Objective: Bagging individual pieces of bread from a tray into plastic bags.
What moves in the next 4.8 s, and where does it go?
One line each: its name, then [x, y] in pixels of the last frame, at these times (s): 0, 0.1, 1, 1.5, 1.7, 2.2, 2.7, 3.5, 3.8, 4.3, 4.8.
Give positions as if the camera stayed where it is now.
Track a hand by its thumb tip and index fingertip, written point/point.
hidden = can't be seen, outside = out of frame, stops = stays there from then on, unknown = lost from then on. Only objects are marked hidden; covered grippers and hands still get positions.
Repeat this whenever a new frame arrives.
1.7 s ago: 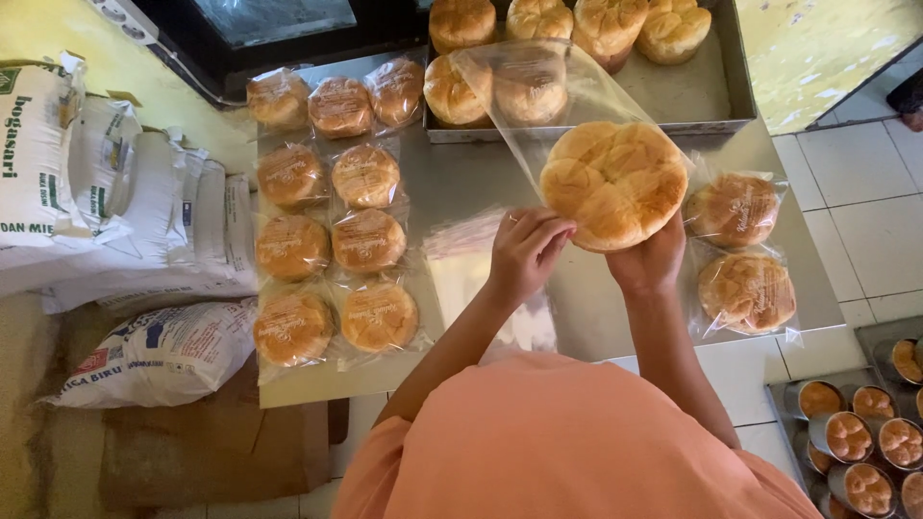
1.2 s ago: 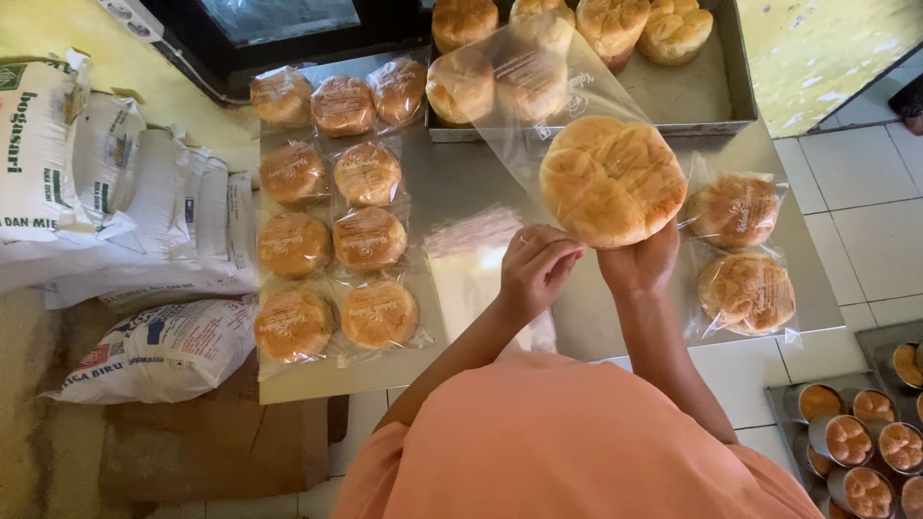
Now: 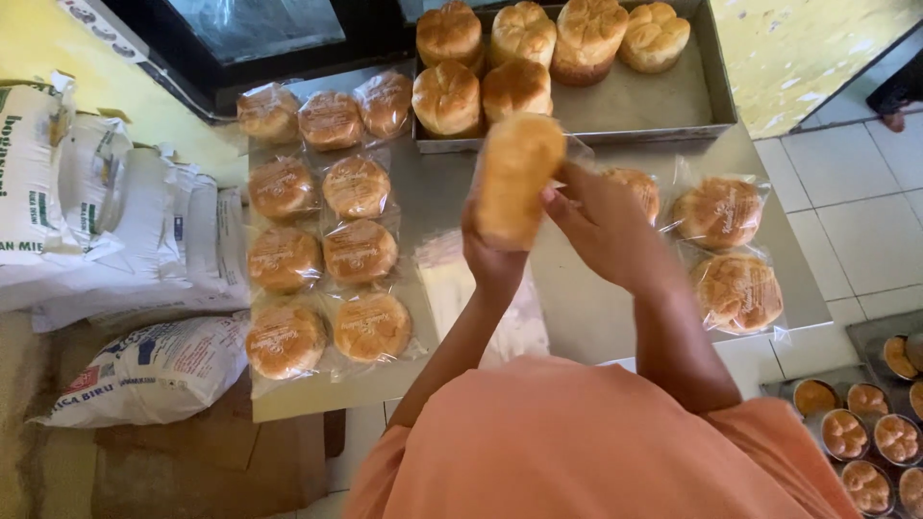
small round golden bun: [518, 179] [503, 175] [516, 205] [539, 211] [546, 217] [532, 225] [499, 256] [481, 264] [477, 261] [457, 255] [480, 280]
clear printed plastic bag: [519, 195] [506, 185] [513, 197] [532, 202] [542, 203] [552, 209] [501, 242] [479, 253] [477, 253] [464, 248] [478, 269]
left hand: [539, 220]/[489, 184] [528, 220]/[459, 193] [453, 212]/[466, 191] [443, 223]/[460, 195] [481, 231]/[490, 213] [494, 219]/[493, 213] [482, 230]/[484, 207] [466, 238]/[470, 222] [455, 241]/[461, 228] [423, 239]/[427, 227] [442, 241]/[450, 235]
right hand: [545, 189]/[542, 168] [576, 188]/[559, 168] [573, 159]/[569, 163] [590, 162]/[587, 173] [604, 164]/[600, 175] [650, 148]/[646, 152] [496, 217]/[493, 196] [476, 221]/[479, 216] [565, 164]/[565, 164] [706, 314]/[695, 319] [519, 293]/[510, 239]

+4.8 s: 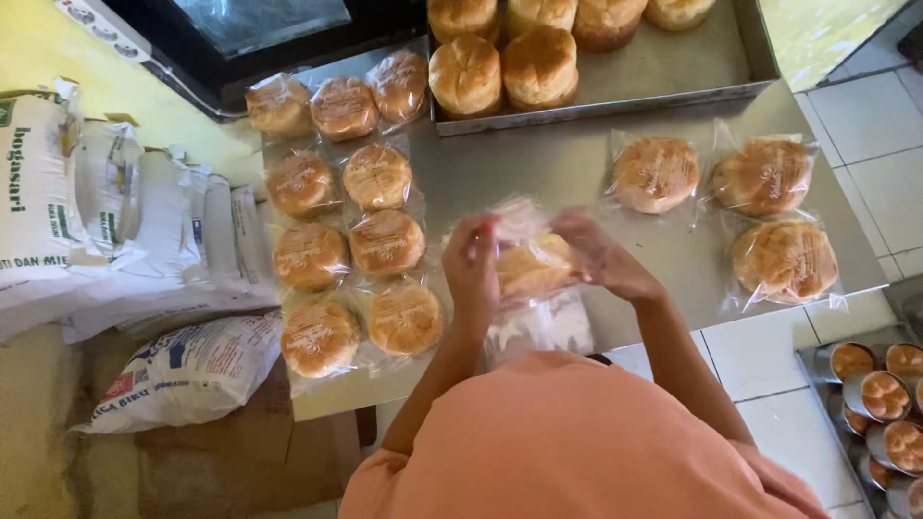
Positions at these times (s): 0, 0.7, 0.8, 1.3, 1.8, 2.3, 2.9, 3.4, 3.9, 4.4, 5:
small round golden bun: [532, 267] [543, 276] [541, 277] [540, 276] [535, 277] [536, 273] [541, 271] [536, 279] [670, 240] [680, 270] [693, 237]
clear printed plastic bag: [529, 255] [541, 277] [539, 278] [537, 277] [534, 279] [536, 275] [541, 275] [536, 283] [670, 244] [679, 278] [693, 238]
left hand: [492, 228]/[500, 221] [486, 244]/[490, 246] [487, 241]/[490, 243] [481, 253]/[486, 256] [475, 259]/[475, 261] [488, 252]/[485, 260] [489, 246]/[481, 243] [481, 258]/[485, 260] [490, 265]/[490, 262] [495, 271]/[496, 260] [469, 279]/[450, 278]
right hand: [575, 278]/[558, 220] [574, 224]/[562, 233] [563, 226]/[559, 227] [574, 236]/[570, 238] [567, 241]/[567, 238] [550, 233]/[554, 234] [576, 224]/[579, 219] [571, 240]/[575, 245] [631, 268]/[638, 260] [630, 295]/[655, 273] [666, 232]/[664, 225]

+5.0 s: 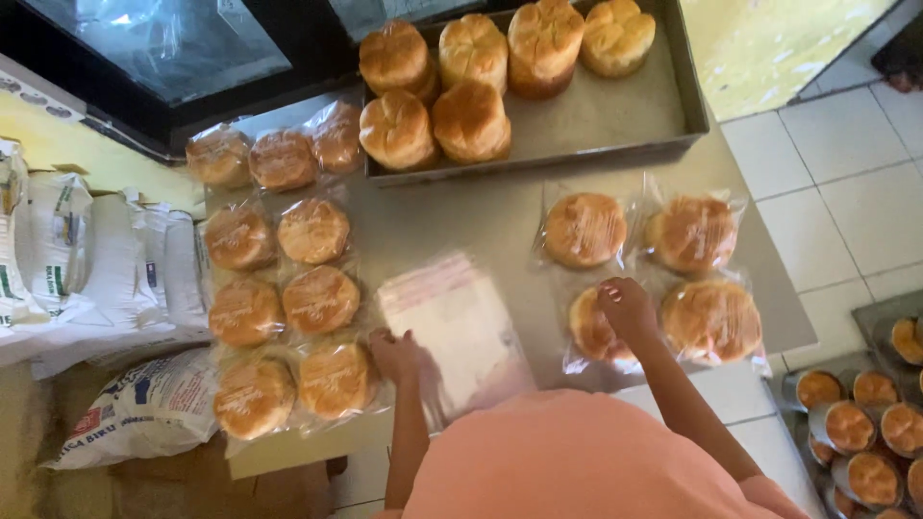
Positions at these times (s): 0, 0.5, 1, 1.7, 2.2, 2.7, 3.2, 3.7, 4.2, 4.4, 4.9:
large round golden bun: [472, 123] [472, 123] [449, 127] [455, 132] [474, 123] [542, 231] [535, 311] [496, 339] [490, 305] [483, 321] [484, 333]
clear printed plastic bag: hidden hidden hidden [449, 328] [455, 321] [463, 318] [423, 266] [433, 269] [432, 289] [433, 298] [428, 291]
left hand: [408, 335]/[392, 332] [431, 331]/[397, 333] [432, 338]/[411, 329] [434, 345]/[428, 346] [449, 327]/[457, 326] [437, 317]/[434, 305] [398, 269]/[398, 261] [398, 281]/[392, 278] [423, 286]/[414, 287] [424, 285]/[413, 288] [439, 295]/[430, 296]
right hand: [600, 294]/[601, 285] [525, 154]/[516, 155] [467, 118]/[477, 120] [475, 107]/[464, 115] [509, 102]/[478, 103] [596, 215]/[557, 201] [597, 295]/[557, 278] [562, 308]/[519, 292] [564, 278]/[515, 252] [547, 286]/[505, 265] [549, 290]/[507, 274]

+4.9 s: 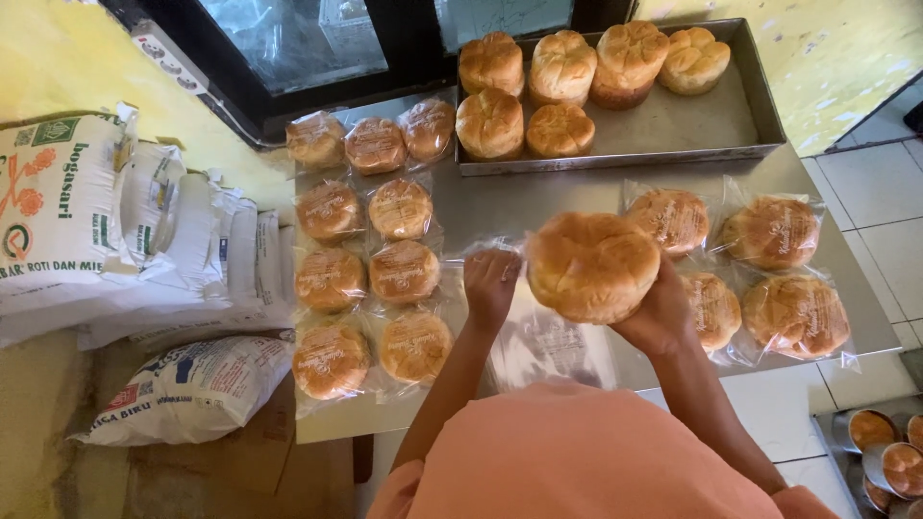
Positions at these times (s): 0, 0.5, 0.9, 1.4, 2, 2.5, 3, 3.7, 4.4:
large round golden bun: [593, 267] [614, 250] [653, 236] [628, 239] [613, 257] [619, 252] [658, 246] [619, 263] [614, 269]
clear printed plastic bag: [505, 259] [513, 267] [522, 236] [511, 232] [515, 244] [519, 240] [548, 244] [533, 236] [522, 244]
left hand: [519, 260]/[512, 259] [529, 270]/[526, 273] [502, 242]/[498, 235] [524, 257]/[520, 253] [538, 261]/[534, 255] [557, 273]/[550, 244] [518, 246]/[512, 244] [532, 255]/[528, 250] [534, 261]/[532, 257]
right hand: [648, 239]/[604, 226] [669, 230]/[627, 211] [715, 224]/[669, 197] [696, 218]/[643, 197] [676, 233]/[626, 222] [677, 238]/[632, 217] [721, 228]/[670, 202] [680, 237]/[630, 224] [668, 244]/[626, 230]

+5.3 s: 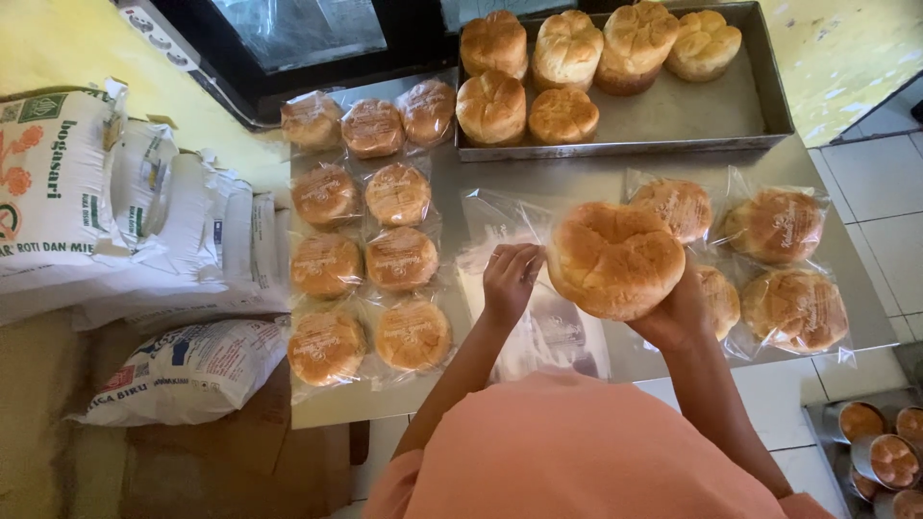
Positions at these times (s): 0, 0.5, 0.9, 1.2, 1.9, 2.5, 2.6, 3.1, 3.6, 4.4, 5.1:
large round golden bun: [614, 259] [612, 258] [614, 260] [619, 264] [618, 253] [607, 211] [597, 226] [550, 233] [543, 239] [555, 249] [545, 243]
clear printed plastic bag: [512, 228] [508, 226] [523, 228] [522, 215] [522, 216] [558, 191] [573, 221] [550, 249] [542, 251] [553, 246] [539, 240]
left hand: [543, 255]/[537, 249] [546, 259]/[542, 233] [560, 281]/[556, 221] [560, 281]/[563, 227] [577, 315]/[607, 251] [590, 277]/[566, 225] [593, 297]/[543, 234] [486, 250]/[495, 215] [477, 248]/[478, 216] [489, 242]/[479, 211] [474, 229]/[474, 209]
right hand: [667, 235]/[628, 222] [668, 235]/[627, 222] [672, 227]/[626, 220] [677, 227]/[625, 222] [667, 217]/[618, 217] [697, 178]/[657, 192] [715, 183]/[685, 167] [619, 220]/[592, 209] [609, 216]/[587, 204] [624, 216]/[609, 207] [597, 202]/[587, 199]

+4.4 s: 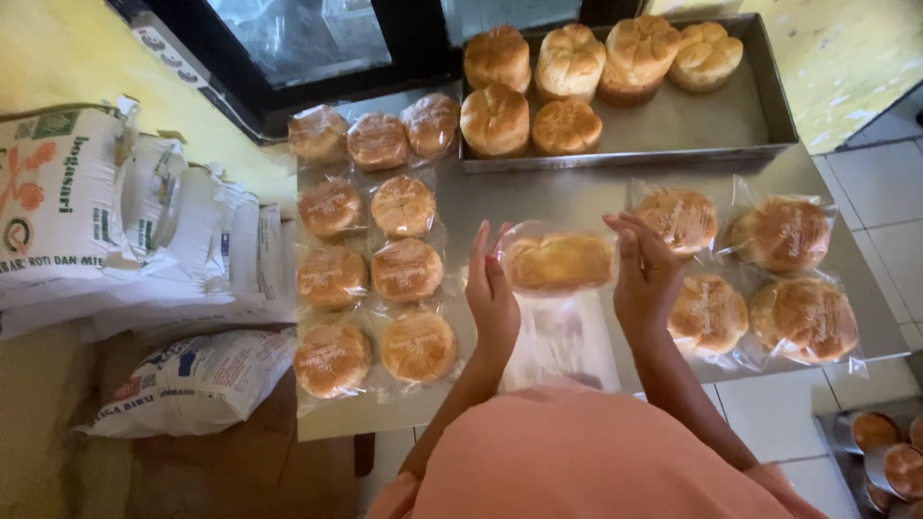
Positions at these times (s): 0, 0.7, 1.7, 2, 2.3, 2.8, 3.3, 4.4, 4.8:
large round golden bun: [558, 262] [549, 256] [573, 257] [572, 263] [533, 265] [513, 265] [490, 262] [522, 255] [502, 250]
clear printed plastic bag: [557, 259] [543, 253] [566, 241] [579, 235] [549, 237] [523, 237] [506, 231] [533, 226] [508, 229]
left hand: [493, 255]/[483, 224] [478, 242]/[478, 222] [509, 252]/[509, 251] [515, 240]/[513, 238] [495, 228]/[497, 223] [459, 231]/[459, 223] [442, 232]/[444, 230] [440, 206]/[450, 197] [472, 227]/[469, 195]
right hand: [627, 229]/[612, 220] [599, 216]/[590, 212] [644, 185]/[627, 182] [687, 177]/[666, 180] [651, 224]/[618, 213] [571, 225]/[569, 218] [573, 229]/[574, 198] [657, 141]/[664, 138] [499, 212]/[496, 191]

